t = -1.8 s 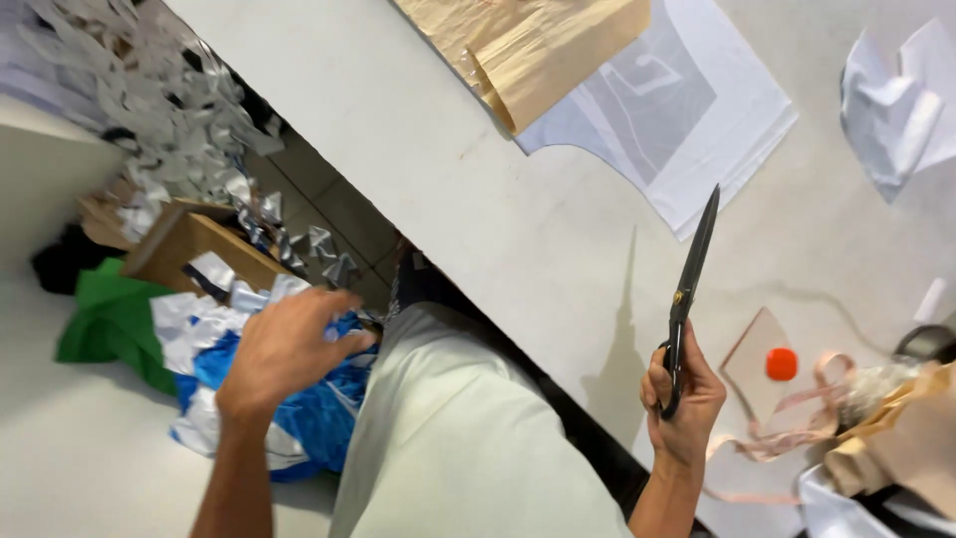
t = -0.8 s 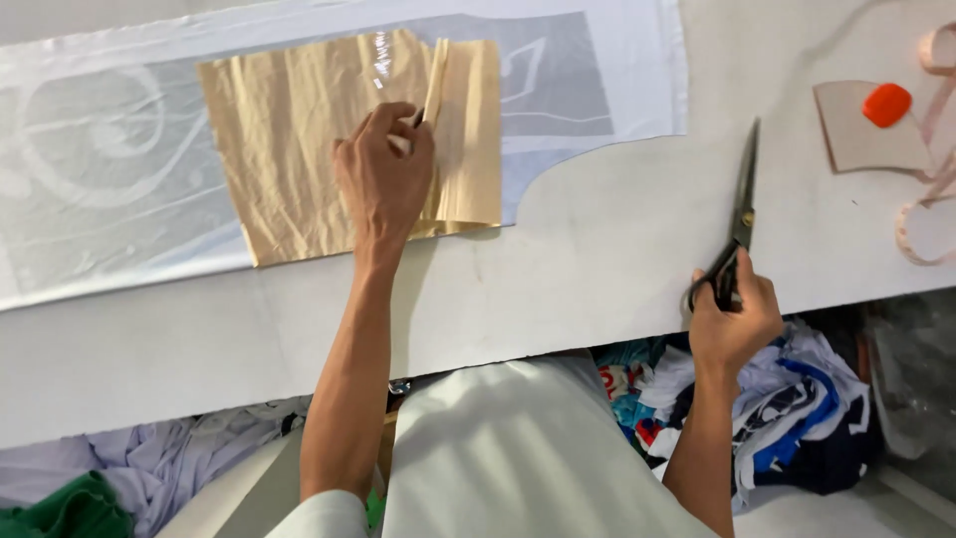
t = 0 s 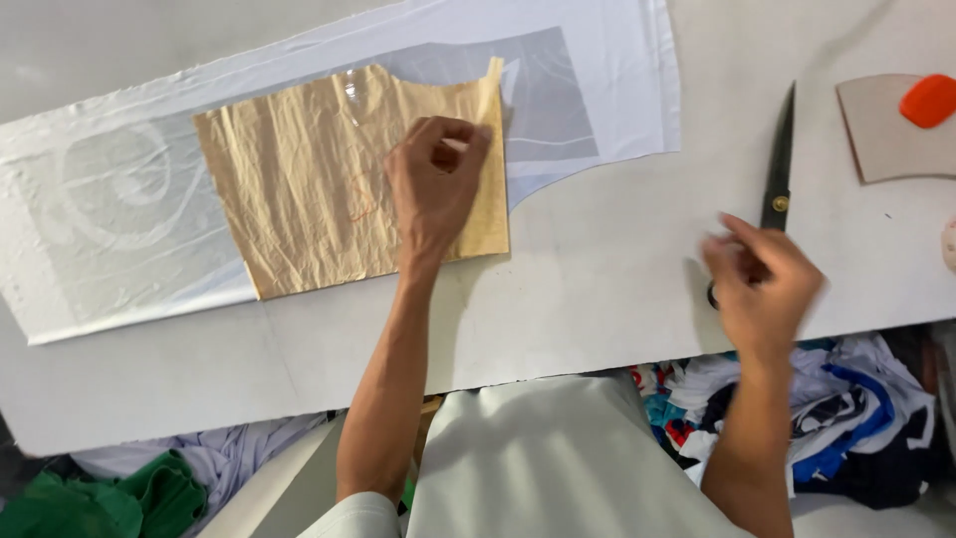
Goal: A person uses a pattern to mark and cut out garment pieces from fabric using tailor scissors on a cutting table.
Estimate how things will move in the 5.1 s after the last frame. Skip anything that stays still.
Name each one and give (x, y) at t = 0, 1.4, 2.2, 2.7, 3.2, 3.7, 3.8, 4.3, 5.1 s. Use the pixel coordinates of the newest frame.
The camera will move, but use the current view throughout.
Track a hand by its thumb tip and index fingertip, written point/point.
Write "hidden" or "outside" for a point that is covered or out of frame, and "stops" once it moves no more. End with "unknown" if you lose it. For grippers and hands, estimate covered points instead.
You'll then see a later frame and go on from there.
black tailor scissors: (777, 206) (777, 206) (777, 206) (777, 206) (777, 206) (777, 206) (777, 206) (776, 210) (667, 301)
brown paper pattern: (358, 179) (381, 180) (388, 179) (390, 184) (390, 185) (374, 193) stops
left hand: (485, 127)/(477, 138) (522, 143)/(529, 134) (548, 76)/(564, 49) (561, 76)/(570, 57) (567, 83)/(565, 74) (592, 145)/(569, 97) (593, 146)/(569, 96) (587, 150)/(565, 102) (581, 153)/(560, 105)
right hand: (709, 241)/(722, 218) (544, 160)/(558, 141) (579, 133)/(595, 114) (592, 143)/(605, 121) (575, 192)/(584, 172) (586, 187)/(596, 166) (587, 188)/(595, 168) (746, 267)/(767, 249) (684, 384)/(689, 314)

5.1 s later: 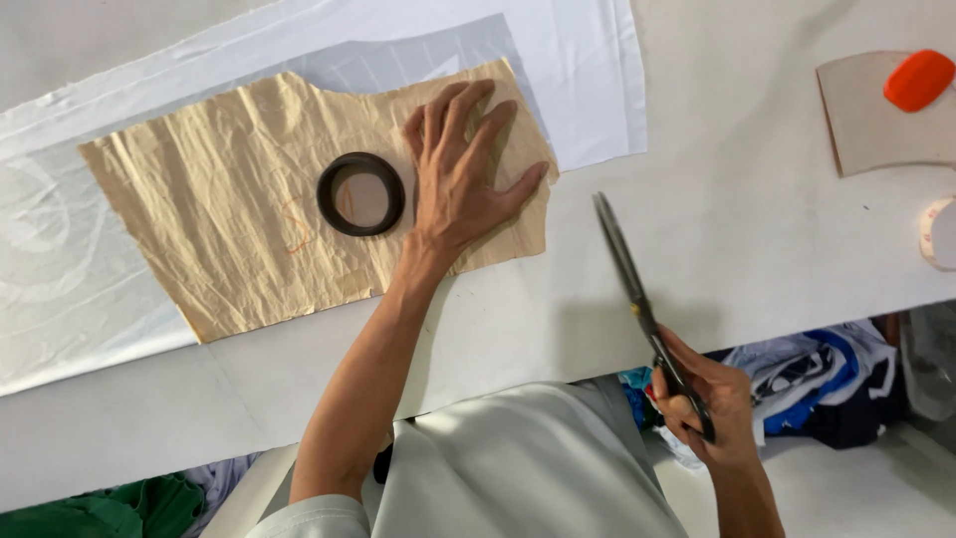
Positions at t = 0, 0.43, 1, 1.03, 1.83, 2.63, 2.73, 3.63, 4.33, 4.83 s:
black tailor scissors: (642, 309) (615, 275) (607, 268) (607, 268) (609, 263) (601, 236) (600, 234) (588, 214) (583, 203) (578, 195)
left hand: (541, 162)/(513, 111) (543, 161)/(511, 111) (542, 158)/(509, 109) (542, 158)/(509, 109) (542, 158)/(508, 109) (543, 156)/(506, 106) (544, 155)/(509, 105) (547, 154)/(512, 92) (546, 156)/(509, 87) (542, 154)/(507, 86)
right hand: (661, 399)/(665, 326) (630, 351)/(630, 291) (620, 349)/(625, 288) (620, 349)/(625, 289) (621, 343)/(624, 284) (617, 318)/(617, 255) (618, 321)/(618, 255) (597, 299)/(607, 236) (598, 288)/(602, 225) (589, 277)/(597, 216)

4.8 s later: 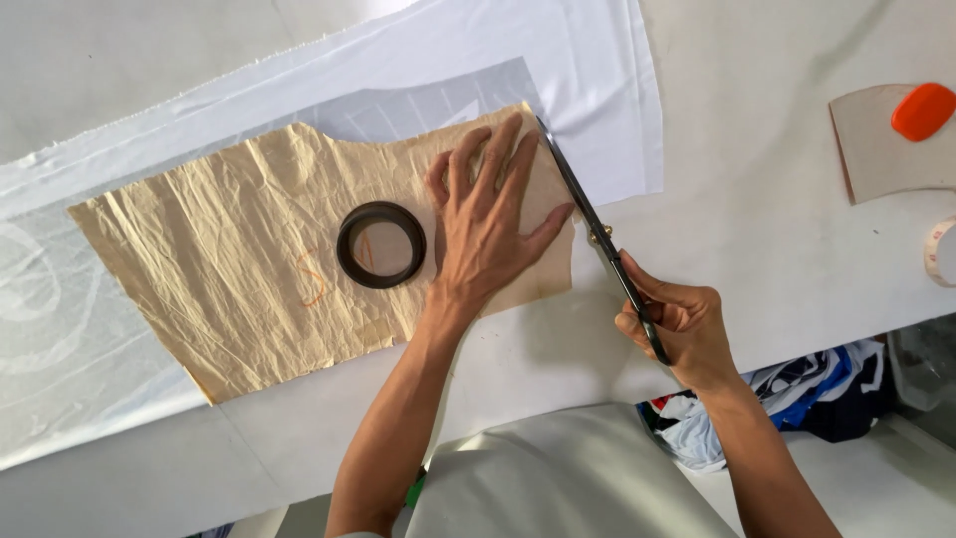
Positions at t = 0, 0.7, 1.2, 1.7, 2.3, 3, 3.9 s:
black tailor scissors: (600, 235) (596, 221) (592, 214) (590, 210) (590, 205) (576, 180) (555, 141)
right hand: (619, 319)/(623, 256) (612, 309)/(618, 249) (610, 304)/(614, 239) (607, 300)/(615, 234) (607, 290)/(612, 228) (591, 266)/(596, 206) (568, 231)/(576, 165)

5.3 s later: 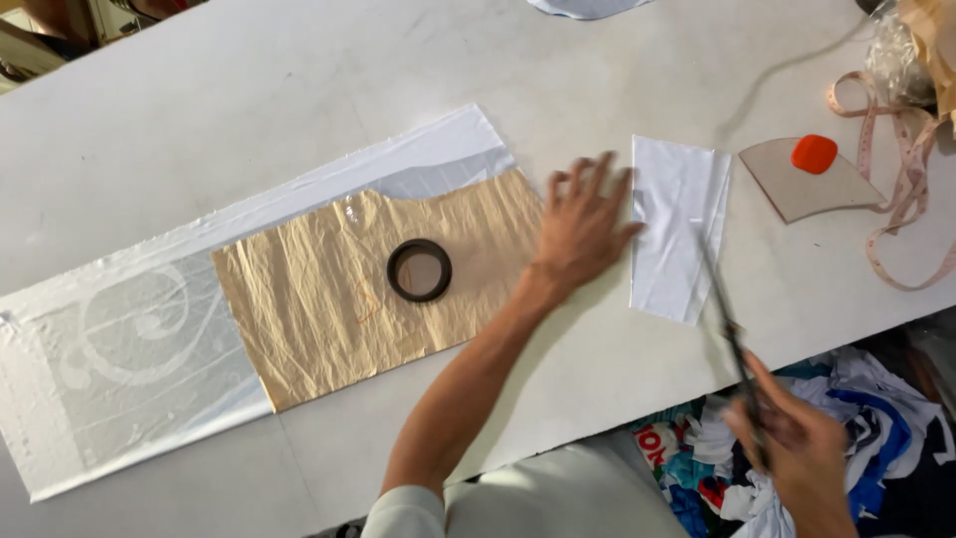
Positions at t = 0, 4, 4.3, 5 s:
black tailor scissors: (732, 332) hidden (661, 106) (658, 152)
left hand: (643, 226)/(630, 173) (574, 374)/(583, 399) (580, 375)/(587, 401) (522, 223)/(514, 213)

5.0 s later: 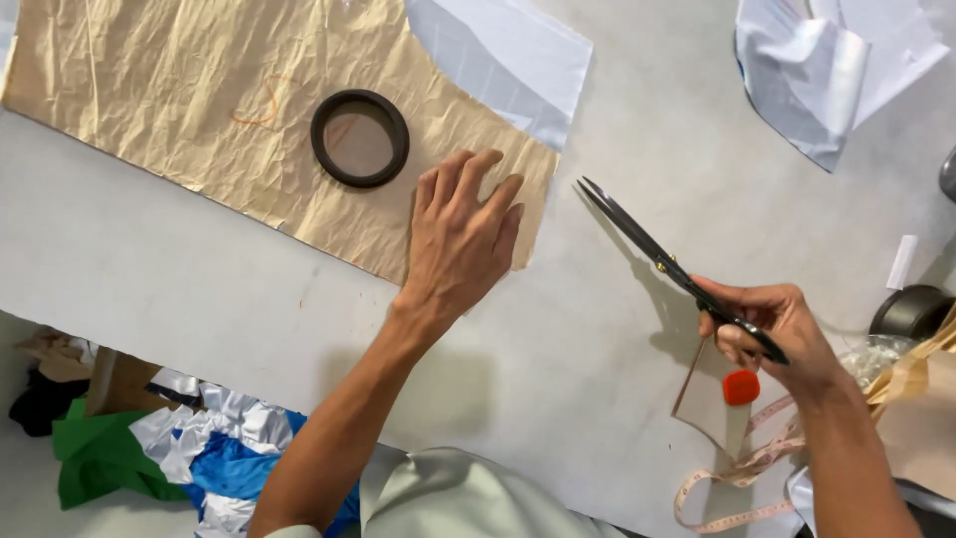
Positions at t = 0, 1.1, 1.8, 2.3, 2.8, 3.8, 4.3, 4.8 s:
black tailor scissors: (668, 266) (644, 213) (634, 204) (618, 199) (605, 194) (588, 188) (573, 186) (560, 190)
left hand: (511, 202)/(515, 185) (505, 208)/(511, 185) (506, 209)/(512, 184) (504, 210)/(511, 182) (454, 199)/(491, 189) (452, 124)/(430, 126) (427, 117)/(426, 118) (414, 101)/(416, 125)
right hand: (718, 334)/(698, 279) (710, 278)/(679, 224) (702, 273)/(670, 212) (684, 270)/(654, 206) (668, 269)/(643, 204) (643, 267)/(622, 197) (621, 268)/(605, 196) (596, 275)/(587, 196)

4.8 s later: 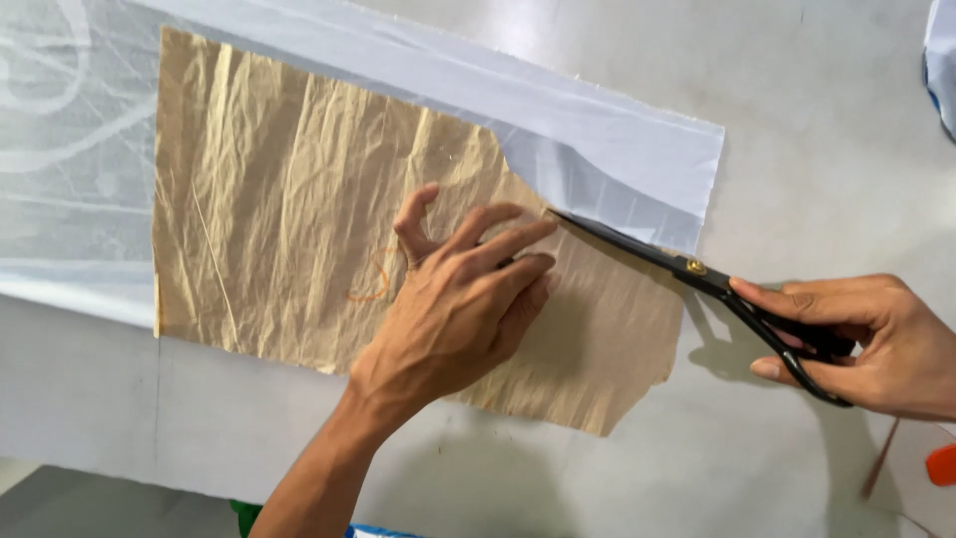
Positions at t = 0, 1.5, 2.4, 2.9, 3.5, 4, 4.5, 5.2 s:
black tailor scissors: (693, 271) (657, 277) (633, 289) (623, 291) (601, 299) (581, 300) (568, 296) (557, 289)
left hand: (546, 274)/(544, 284) (504, 244)/(503, 224) (490, 233)/(502, 217) (468, 216)/(489, 186) (442, 173)/(472, 177) (443, 178)/(476, 175) (449, 184)/(475, 175) (456, 189)/(480, 179)
right hand: (758, 372)/(732, 280) (700, 381)/(690, 291) (658, 400)/(660, 310) (653, 395)/(652, 315) (605, 409)/(629, 325) (573, 409)/(604, 325) (552, 408)/(590, 320) (537, 397)/(575, 318)

